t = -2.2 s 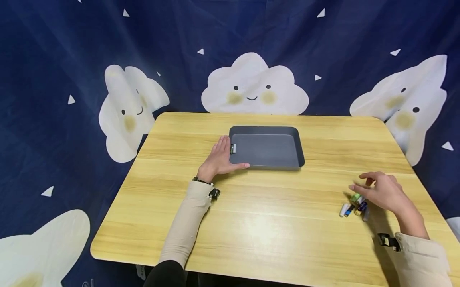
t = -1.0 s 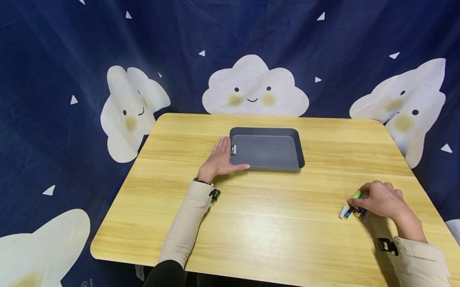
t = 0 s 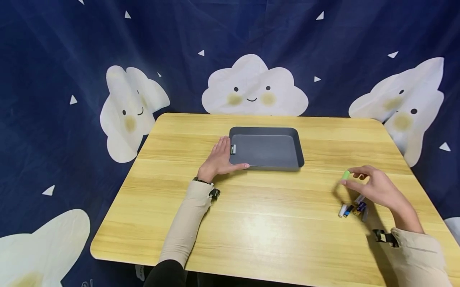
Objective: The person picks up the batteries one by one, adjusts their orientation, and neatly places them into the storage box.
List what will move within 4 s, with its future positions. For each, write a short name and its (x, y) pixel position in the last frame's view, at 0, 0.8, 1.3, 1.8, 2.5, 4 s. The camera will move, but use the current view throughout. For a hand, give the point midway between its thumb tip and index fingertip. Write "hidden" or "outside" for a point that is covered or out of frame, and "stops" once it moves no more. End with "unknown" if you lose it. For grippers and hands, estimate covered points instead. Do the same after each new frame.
green battery: (346, 176) (321, 162) (303, 155) (280, 147) (260, 143) (241, 146)
right hand: (345, 177) (321, 163) (302, 157) (279, 149) (260, 144) (239, 146)

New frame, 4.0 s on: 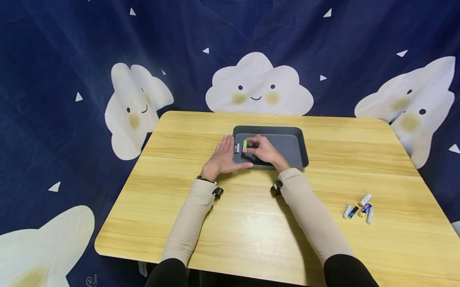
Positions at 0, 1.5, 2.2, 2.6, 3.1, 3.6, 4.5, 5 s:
right hand: (243, 145) (239, 148) (247, 141) (264, 134) (294, 140) (336, 154) (365, 194) (365, 201)

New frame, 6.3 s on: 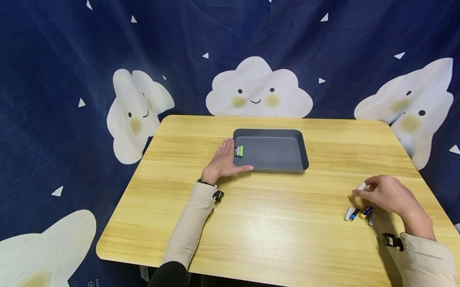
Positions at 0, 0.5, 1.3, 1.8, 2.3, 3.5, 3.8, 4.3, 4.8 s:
white battery: (361, 187) (343, 172) (312, 158) (294, 149) (276, 142) (251, 145) (249, 146) (247, 150) (246, 150)
right hand: (358, 191) (343, 175) (311, 160) (293, 152) (275, 145) (250, 147) (248, 148) (245, 152) (243, 154)

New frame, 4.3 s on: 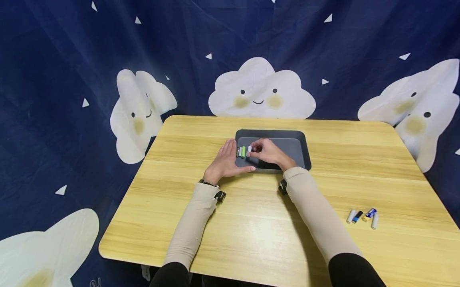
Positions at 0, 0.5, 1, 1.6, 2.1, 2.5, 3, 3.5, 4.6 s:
right hand: (247, 152) (245, 154) (244, 154) (249, 149) (271, 144) (299, 148) (337, 158) (366, 182) (368, 216)

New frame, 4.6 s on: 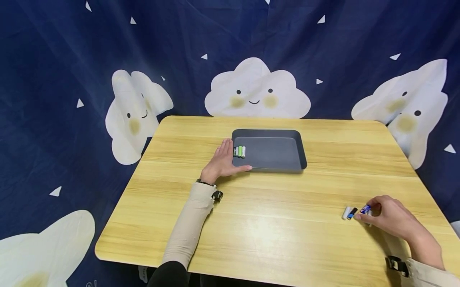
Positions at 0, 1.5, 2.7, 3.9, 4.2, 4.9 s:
blue and gold battery: (364, 210) (343, 174) (292, 150) (255, 142) (252, 145) (247, 151)
right hand: (363, 213) (341, 178) (291, 153) (254, 143) (250, 146) (246, 152)

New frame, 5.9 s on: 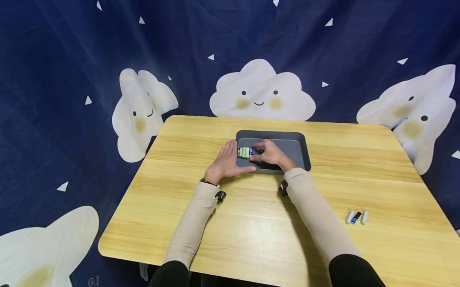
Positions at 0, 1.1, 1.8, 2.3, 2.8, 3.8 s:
pale gray battery: (364, 218) (364, 218) (364, 218) (364, 218) (365, 214) (367, 208)
right hand: (251, 152) (311, 145) (349, 164) (352, 183) (361, 209) (366, 210)

